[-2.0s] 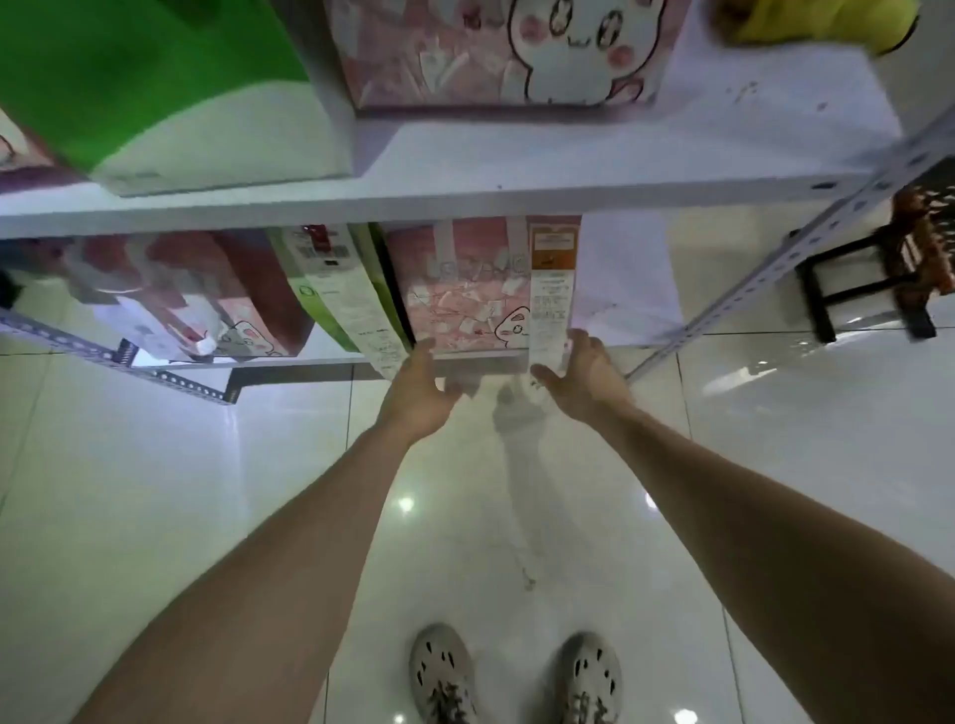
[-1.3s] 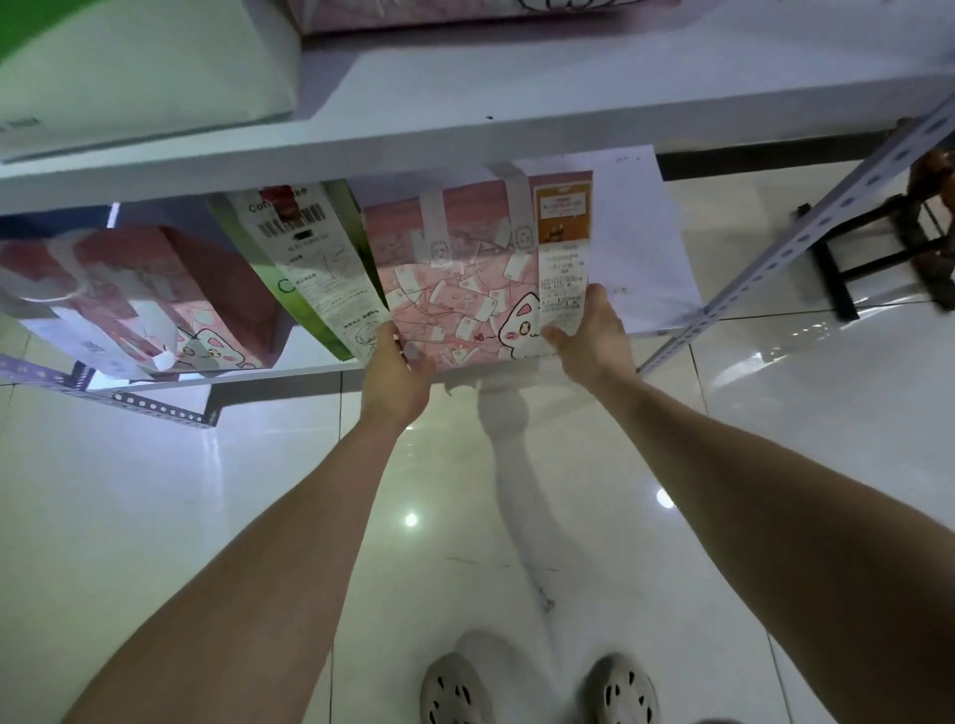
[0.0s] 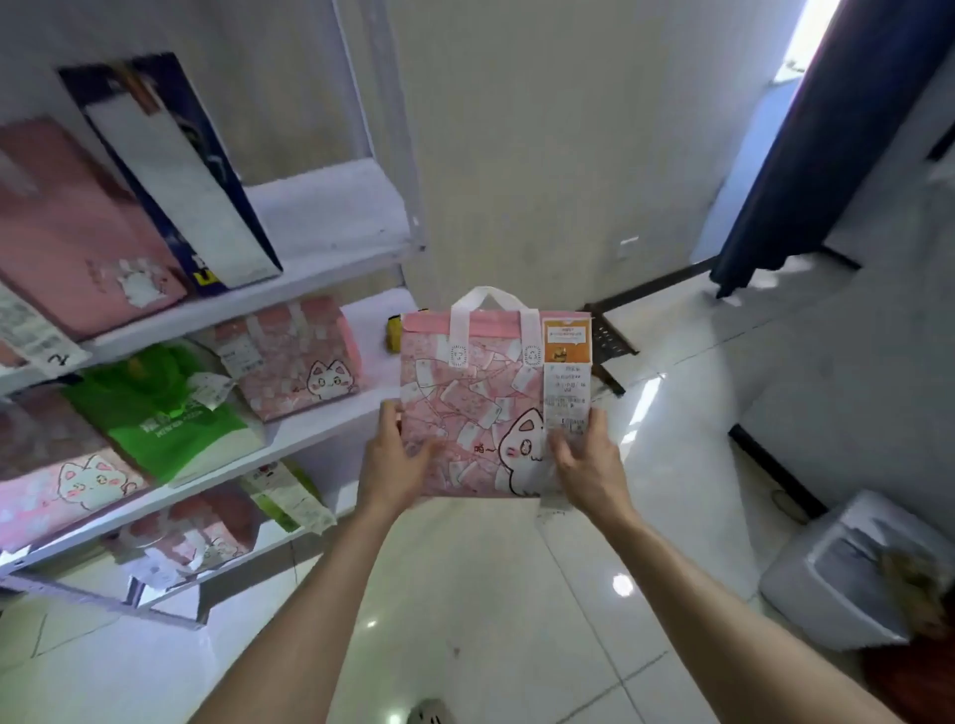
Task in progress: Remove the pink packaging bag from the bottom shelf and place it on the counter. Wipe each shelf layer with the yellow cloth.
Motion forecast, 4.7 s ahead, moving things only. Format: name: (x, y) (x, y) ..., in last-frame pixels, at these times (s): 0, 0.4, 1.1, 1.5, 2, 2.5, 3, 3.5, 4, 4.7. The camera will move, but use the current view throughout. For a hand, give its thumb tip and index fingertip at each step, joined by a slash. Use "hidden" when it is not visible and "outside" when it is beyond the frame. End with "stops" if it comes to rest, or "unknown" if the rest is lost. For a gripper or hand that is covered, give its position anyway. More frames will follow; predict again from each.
pink cat-print bag with long receipt: (492, 403) (675, 283) outside outside outside outside outside outside outside hidden
left hand: (447, 437)/(415, 416) (600, 303)/(589, 276) (924, 164)/(920, 104) outside outside outside outside outside (759, 202)/(759, 187) (510, 243)/(496, 232)
right hand: (553, 428)/(567, 416) (742, 339)/(763, 322) outside outside outside outside outside outside (860, 192)/(866, 171) (561, 204)/(547, 194)

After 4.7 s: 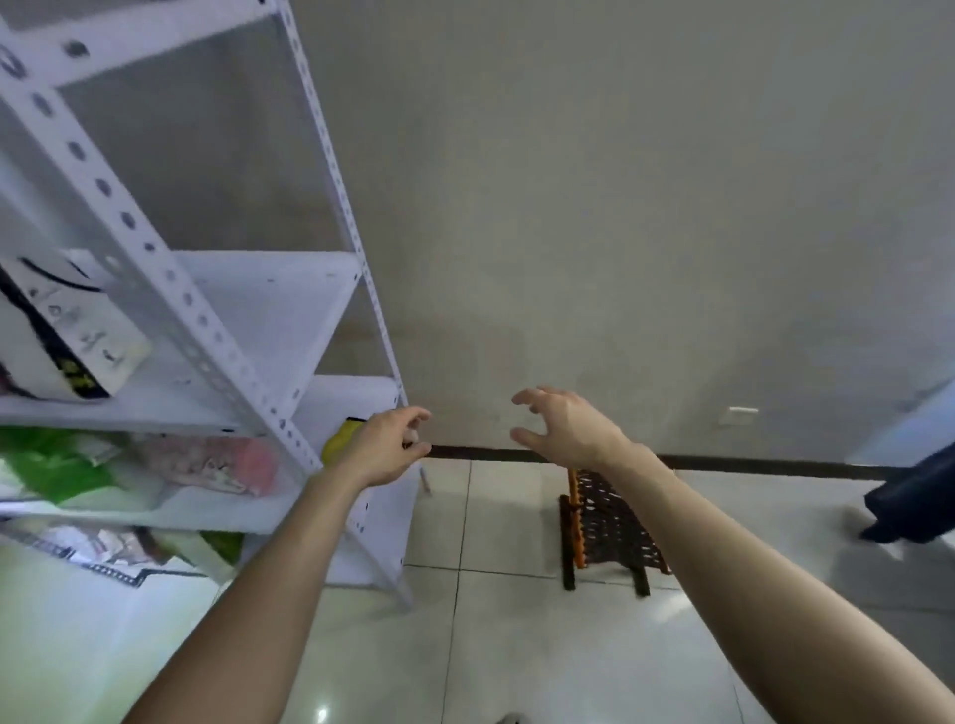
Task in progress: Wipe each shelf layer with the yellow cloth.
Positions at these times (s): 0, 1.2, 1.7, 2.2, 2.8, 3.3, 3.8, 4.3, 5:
yellow cloth with black trim: (342, 439) (342, 439) (342, 439) (355, 445) (353, 450) (348, 453) (302, 493) (361, 474) (350, 491)
left hand: (429, 446)/(429, 417) (367, 531)/(353, 526) (367, 512)/(319, 544) (343, 509)/(321, 535) (330, 515)/(325, 523) (322, 502)/(306, 525) (315, 508)/(307, 526) stops
right hand: (514, 428)/(517, 395) (416, 460)/(400, 449) (383, 449)/(364, 440) (360, 458)/(339, 449) (351, 455)/(330, 449) (348, 455)/(325, 448) (300, 493)/(272, 503) (355, 473)/(340, 485) (347, 488)/(322, 507)

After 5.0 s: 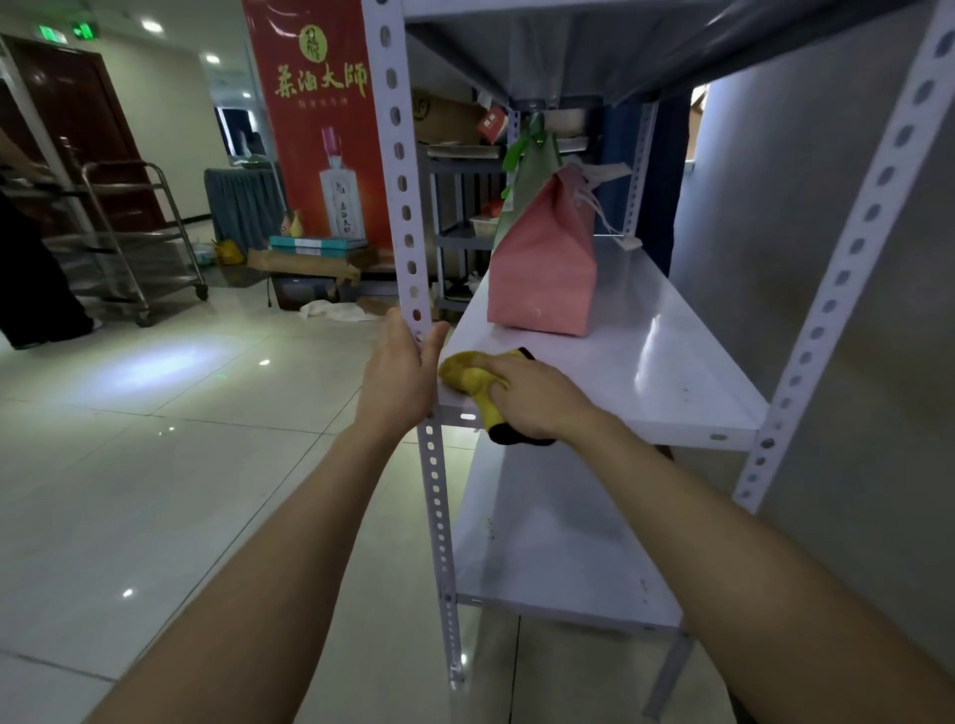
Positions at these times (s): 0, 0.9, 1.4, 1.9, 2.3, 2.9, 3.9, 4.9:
yellow cloth with black trim: (492, 391) (679, 354) (646, 321) (629, 375) (581, 380) (506, 358) (479, 371) (647, 382)
left hand: (442, 322)/(423, 326) (552, 357)/(539, 358) (549, 358)/(542, 357) (531, 366)/(532, 351) (415, 300)/(384, 290) (432, 221)/(371, 164) (429, 223)/(368, 164) (480, 333)/(491, 282)
right hand: (490, 377)/(460, 358) (657, 357)/(670, 344) (637, 334)/(646, 316) (619, 378)/(624, 346) (593, 365)/(577, 329) (489, 364)/(496, 341) (464, 380)/(458, 355) (619, 389)/(615, 361)

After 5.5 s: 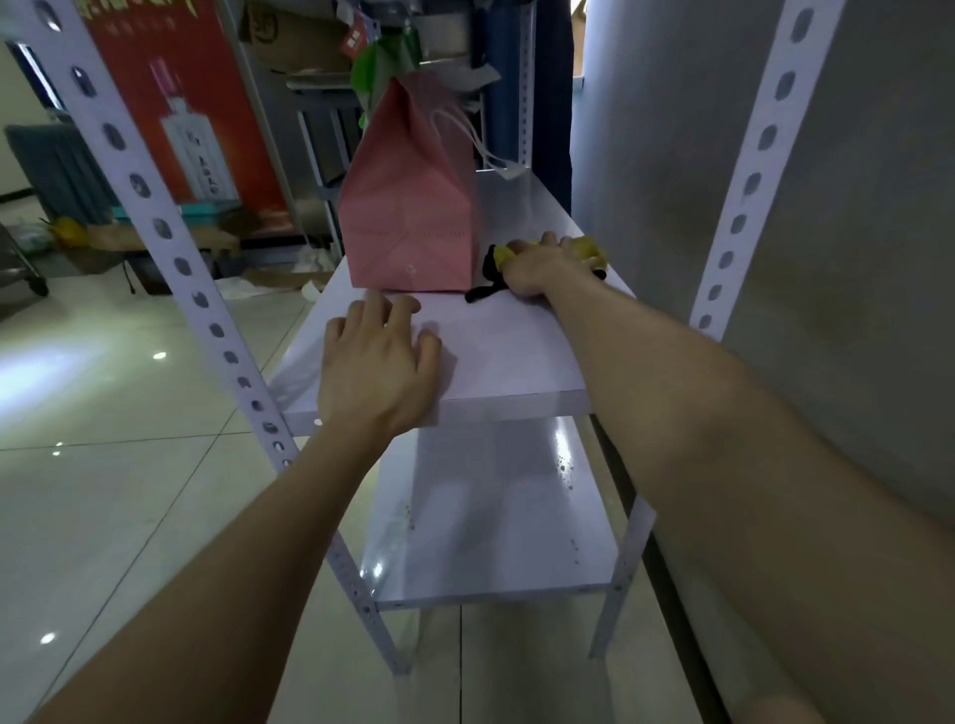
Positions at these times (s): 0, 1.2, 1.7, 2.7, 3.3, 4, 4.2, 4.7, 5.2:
yellow cloth with black trim: (540, 261) (440, 526) (441, 541) (409, 522) (397, 459) (518, 549) (557, 544) (549, 433) (546, 542)
left hand: (420, 330)/(409, 311) (324, 554)/(332, 536) (359, 531)/(325, 515) (347, 539)/(312, 525) (348, 540)/(310, 520) (360, 546)/(325, 547) (481, 589)/(458, 540) (482, 595)/(469, 537) (483, 596)/(466, 540)
right hand: (519, 266)/(520, 253) (428, 573)/(398, 511) (429, 570)/(423, 536) (397, 544)/(392, 529) (377, 469)/(377, 456) (503, 566)/(498, 544) (545, 558)/(539, 535) (534, 448)/(530, 425) (530, 565)/(526, 535)

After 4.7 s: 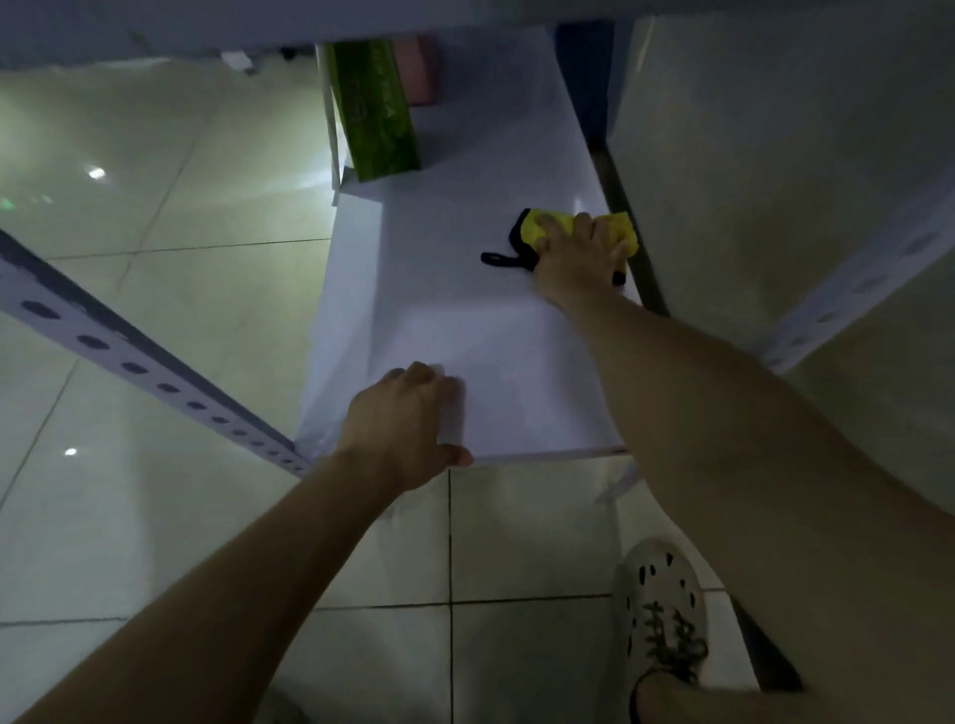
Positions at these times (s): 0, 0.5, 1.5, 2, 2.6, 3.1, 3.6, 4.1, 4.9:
yellow cloth with black trim: (575, 237) (568, 386) (509, 354) (418, 389) (364, 263) (433, 396) (581, 267) (582, 351) (471, 468)
left hand: (476, 456)/(458, 380) (478, 458)/(454, 384) (468, 458)/(455, 380) (299, 456)/(246, 460) (284, 423)/(234, 374) (329, 496)/(281, 500) (444, 464)/(448, 401) (440, 470)/(441, 409) (276, 598)/(274, 520)
right hand: (551, 260)/(547, 227) (544, 416)/(539, 377) (491, 377)/(480, 349) (399, 407)/(387, 382) (338, 283)/(333, 264) (412, 422)/(405, 391) (558, 290)/(558, 251) (556, 382)/(555, 339) (493, 495)/(435, 433)

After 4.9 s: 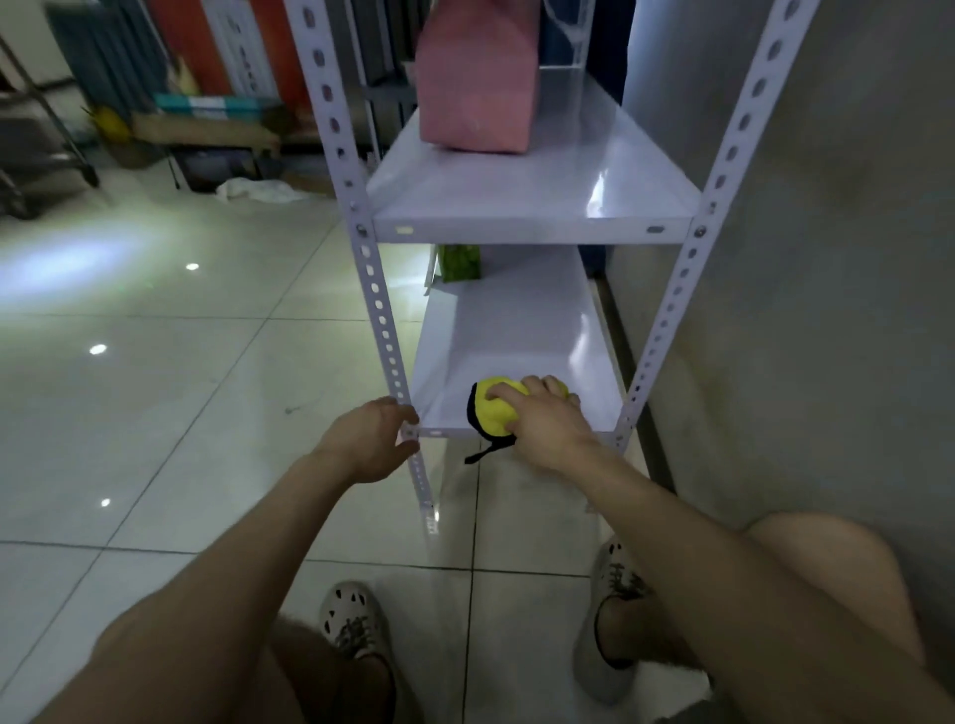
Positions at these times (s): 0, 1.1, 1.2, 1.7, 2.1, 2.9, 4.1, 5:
yellow cloth with black trim: (507, 408) (383, 350) (372, 316) outside outside outside outside outside
left hand: (419, 441)/(415, 416) (334, 391)/(335, 377) (309, 361)/(315, 349) outside outside outside outside outside
right hand: (517, 422)/(491, 389) (390, 362)/(376, 331) (380, 331)/(368, 298) outside outside outside outside outside

